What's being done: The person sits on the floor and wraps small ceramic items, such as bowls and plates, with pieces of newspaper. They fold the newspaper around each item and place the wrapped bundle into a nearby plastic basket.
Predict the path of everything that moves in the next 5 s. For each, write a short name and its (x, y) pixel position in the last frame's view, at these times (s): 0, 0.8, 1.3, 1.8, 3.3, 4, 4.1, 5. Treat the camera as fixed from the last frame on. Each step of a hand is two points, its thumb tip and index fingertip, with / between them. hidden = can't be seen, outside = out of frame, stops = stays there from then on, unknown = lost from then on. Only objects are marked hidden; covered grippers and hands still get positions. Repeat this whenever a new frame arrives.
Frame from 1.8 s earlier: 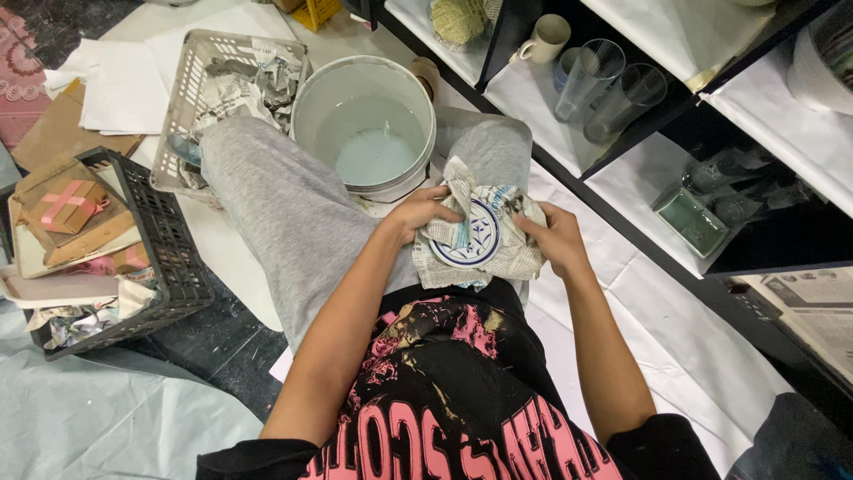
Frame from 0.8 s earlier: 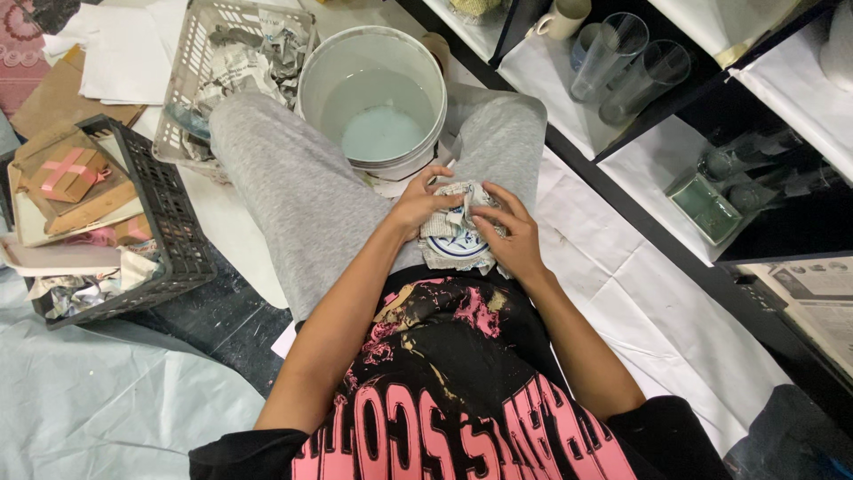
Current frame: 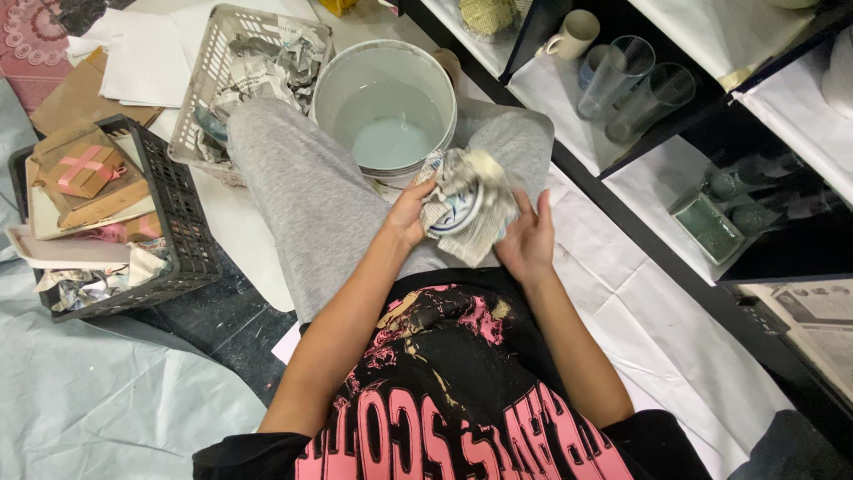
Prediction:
small blue-and-white ceramic plate: (454, 207) (460, 194) (469, 208) (477, 230) hidden hidden hidden hidden
newspaper wrapping sheet: (469, 203) (462, 183) (469, 190) (483, 201) (471, 206) (464, 195) (463, 194) (459, 185)
left hand: (437, 179)/(449, 167) (431, 168)/(434, 157) (445, 176)/(442, 160) (459, 185)/(461, 167) (470, 203)/(478, 200) (461, 198)/(461, 182) (458, 201)/(456, 183) (425, 156)/(443, 167)
right hand: (527, 199)/(501, 183) (492, 212)/(489, 211) (484, 206)/(483, 200) (489, 212)/(516, 167) (467, 239)/(453, 229) (449, 231)/(446, 219) (445, 237)/(443, 221) (497, 167)/(485, 183)

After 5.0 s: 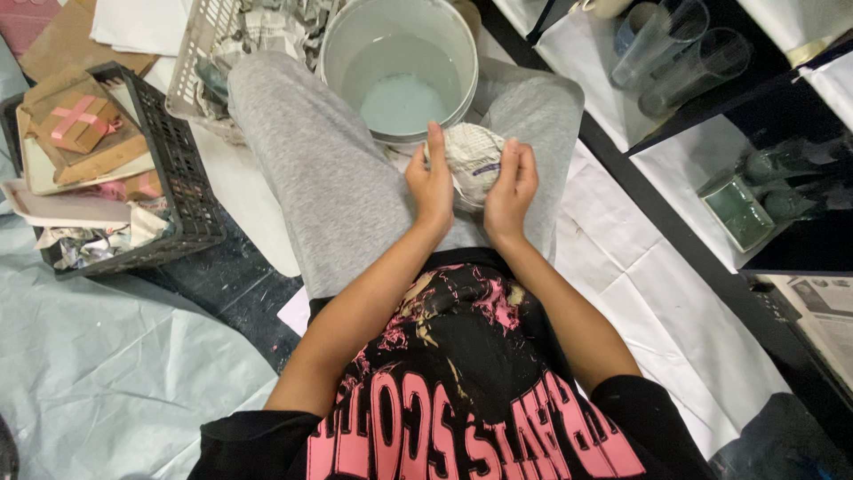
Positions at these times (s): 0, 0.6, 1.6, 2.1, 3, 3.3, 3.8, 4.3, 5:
newspaper wrapping sheet: (471, 163) (464, 159) (701, 176) (710, 161) (743, 160) hidden hidden hidden hidden
crumpled newspaper piece with blue print: (212, 83) (212, 83) (212, 83) (212, 83) (212, 83) (212, 83) (212, 83) (293, 141) (314, 149)
left hand: (434, 127)/(452, 139) (433, 123)/(447, 151) (664, 196)/(648, 190) (673, 163)/(668, 160) (640, 177)/(640, 180) (551, 151)/(564, 135) (290, 107)/(302, 100) (284, 125)/(278, 116) (275, 97)/(273, 100)
right hand: (512, 143)/(498, 160) (471, 147)/(479, 140) (724, 207)/(699, 201) (707, 181)/(694, 181) (714, 168)/(719, 162) (611, 121)/(603, 125) (315, 81)/(309, 72) (286, 82)/(277, 61) (293, 65)/(289, 56)

